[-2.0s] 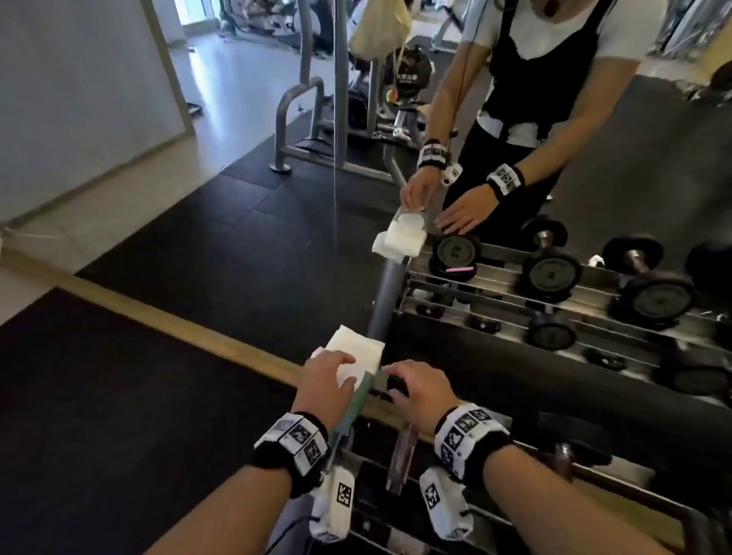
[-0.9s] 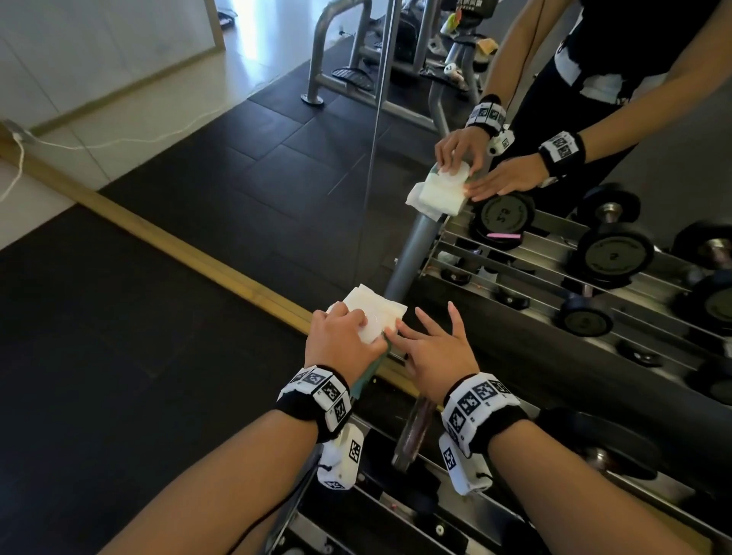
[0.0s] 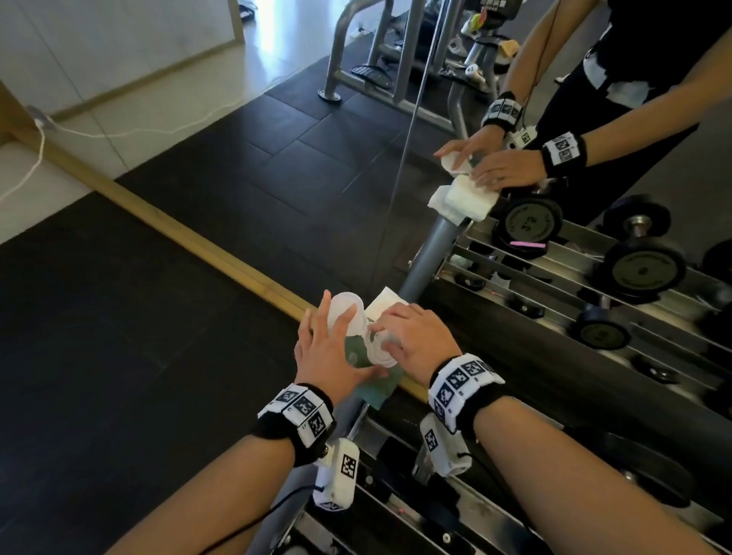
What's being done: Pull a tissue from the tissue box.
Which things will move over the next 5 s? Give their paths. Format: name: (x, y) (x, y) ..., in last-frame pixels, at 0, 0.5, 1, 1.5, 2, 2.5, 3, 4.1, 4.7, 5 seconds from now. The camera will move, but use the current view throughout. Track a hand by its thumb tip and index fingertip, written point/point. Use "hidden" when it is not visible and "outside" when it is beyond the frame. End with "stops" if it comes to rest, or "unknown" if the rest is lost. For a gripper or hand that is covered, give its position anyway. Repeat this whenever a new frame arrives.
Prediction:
white tissue: hidden hidden hidden hidden hidden hidden (385, 344) (425, 310) (492, 355) (543, 420)
left hand: (387, 370)/(352, 306) (381, 372)/(365, 313) (380, 374)/(367, 313) (380, 373)/(366, 314) (376, 373)/(364, 312) (378, 373)/(366, 313) (381, 377)/(370, 317) (387, 376)/(370, 318) (449, 383)/(455, 311) (510, 400)/(517, 407)
right hand: (385, 342)/(369, 328) (385, 339)/(383, 342) (383, 346)/(388, 342) (383, 346)/(386, 344) (394, 329)/(395, 336) (384, 350)/(385, 343) (387, 345)/(383, 346) (463, 288)/(463, 287) (517, 325)/(524, 329) (576, 370)/(581, 381)

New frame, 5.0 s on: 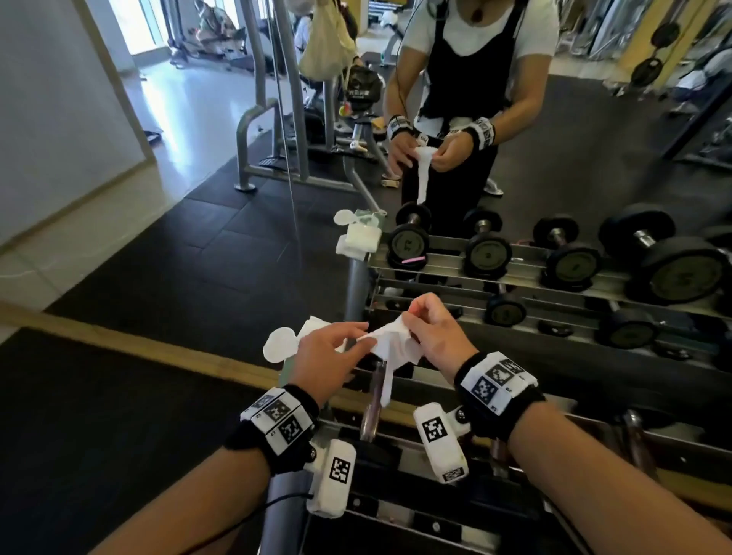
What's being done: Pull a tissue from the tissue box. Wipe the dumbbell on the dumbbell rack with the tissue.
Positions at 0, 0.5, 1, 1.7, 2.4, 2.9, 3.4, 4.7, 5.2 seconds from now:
white tissue: (392, 346) (389, 410) (396, 393) (384, 421) (388, 400) (368, 396) (368, 399) (367, 392) (367, 391)
left hand: (372, 341)/(373, 341) (361, 359)/(353, 361) (370, 393)/(367, 359) (361, 389)/(365, 374) (343, 442)/(336, 428) (354, 447)/(339, 427) stops
right hand: (403, 313)/(406, 317) (403, 397)/(416, 368) (421, 392)/(417, 365) (397, 407)/(412, 411) (397, 383)/(375, 373) (388, 413)/(359, 404) (388, 419)/(352, 410) (400, 429)/(387, 429) (386, 407)/(356, 404)

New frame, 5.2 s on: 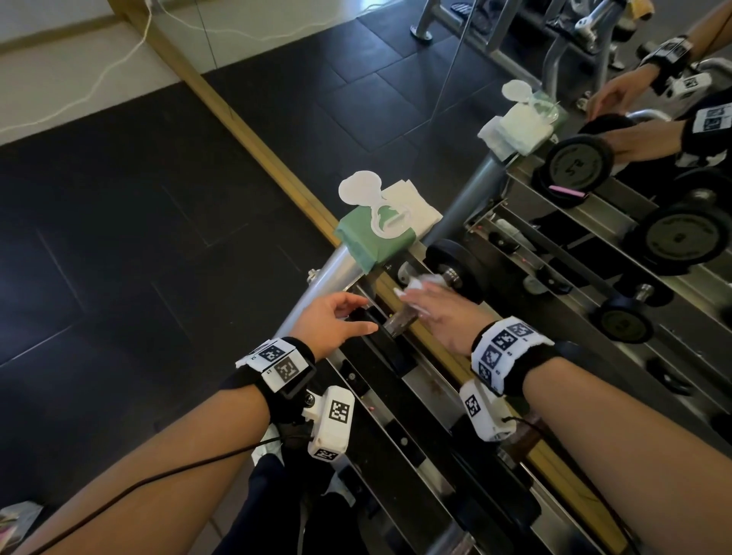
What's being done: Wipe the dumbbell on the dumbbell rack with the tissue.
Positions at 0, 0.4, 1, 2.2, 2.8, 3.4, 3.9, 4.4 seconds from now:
white tissue: (421, 287) (405, 299) (422, 286) (428, 303) (440, 319) (437, 301) (428, 330) (418, 328)
right hand: (430, 316)/(401, 293) (413, 338)/(384, 314) (433, 327)/(408, 292) (421, 326)/(431, 297) (452, 311)/(455, 296) (423, 312)/(441, 289) (439, 307)/(423, 302) (416, 345)/(413, 310)

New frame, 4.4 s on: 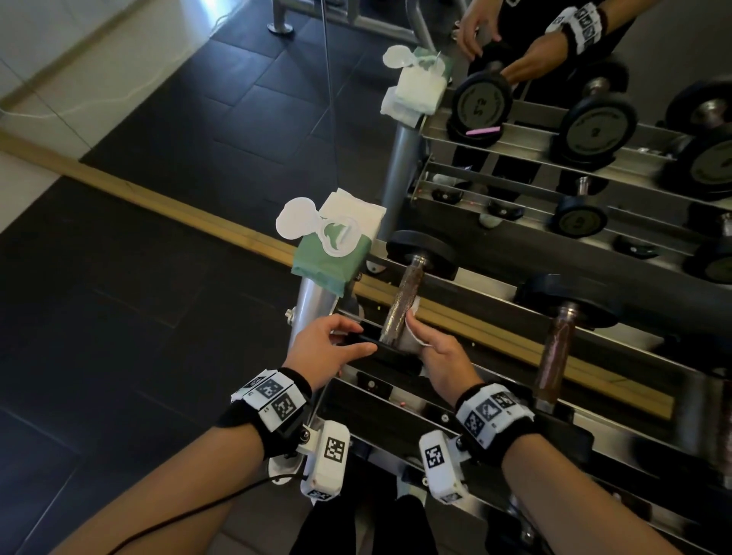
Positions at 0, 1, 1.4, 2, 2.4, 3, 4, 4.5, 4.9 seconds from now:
white tissue: (412, 326) (415, 314) (427, 280) (420, 336) (419, 327) (359, 313) (383, 308) (392, 291) (376, 304)
left hand: (372, 348)/(361, 331) (372, 347)/(361, 330) (374, 348)/(362, 331) (373, 350)/(366, 324) (399, 327)/(404, 315) (341, 286)/(359, 268) (378, 304)/(403, 292) (397, 283)/(410, 276) (373, 282)/(393, 275)
right hand: (417, 343)/(399, 312) (419, 329)/(408, 292) (420, 293)/(416, 264) (426, 323)/(408, 315) (437, 299)/(437, 298) (424, 330)/(423, 311) (410, 365)/(409, 348) stops

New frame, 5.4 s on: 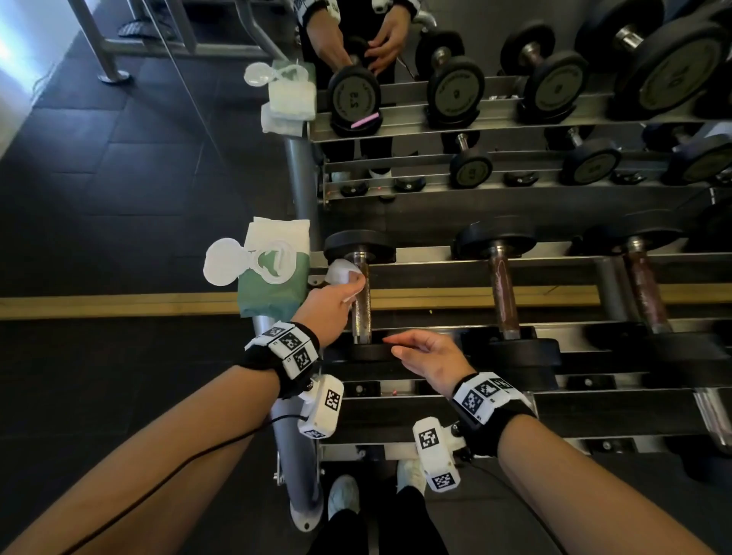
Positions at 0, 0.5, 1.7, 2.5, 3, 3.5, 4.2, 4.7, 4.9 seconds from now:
white tissue: (342, 276) (349, 302) (346, 297) (346, 311) (350, 296) (337, 301) (338, 296) (344, 312) (346, 312)
left hand: (344, 299)/(363, 276) (348, 328)/(369, 307) (352, 287)/(360, 280) (357, 297)/(367, 294) (358, 286)/(365, 278) (329, 300)/(334, 277) (336, 285)/(349, 271) (334, 309)/(355, 296) (340, 301)/(353, 289)

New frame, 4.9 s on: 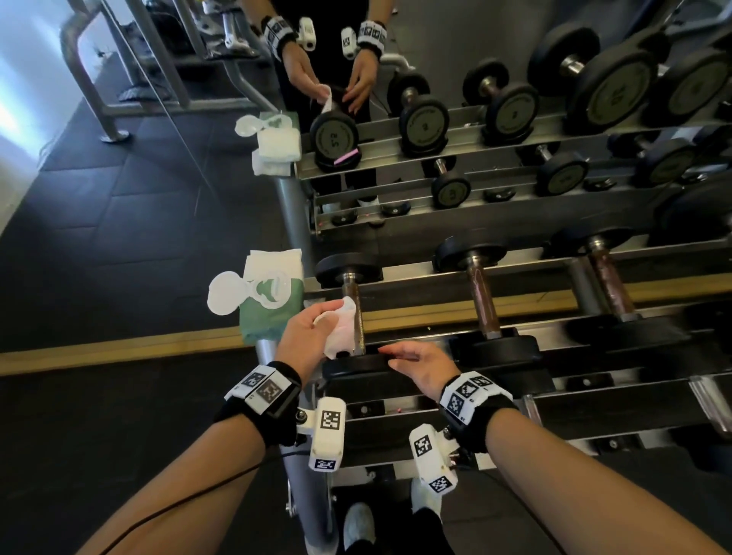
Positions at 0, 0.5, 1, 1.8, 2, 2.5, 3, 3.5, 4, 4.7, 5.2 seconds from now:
white tissue: (339, 327) (418, 334) (451, 321) (474, 289) (470, 315) (470, 283) (470, 281) (469, 272) (469, 274) (473, 298) (481, 296)
left hand: (332, 318)/(343, 306) (413, 329)/(418, 311) (450, 315)/(444, 301) (482, 299)/(484, 283) (471, 306)/(473, 298) (471, 303)/(481, 280) (468, 267)/(471, 261) (479, 304)/(496, 273) (484, 299)/(490, 278) (479, 328)/(493, 306) (479, 330)/(496, 308)
right hand: (390, 362)/(377, 350) (504, 336)/(494, 324) (523, 343)/(516, 330) stops

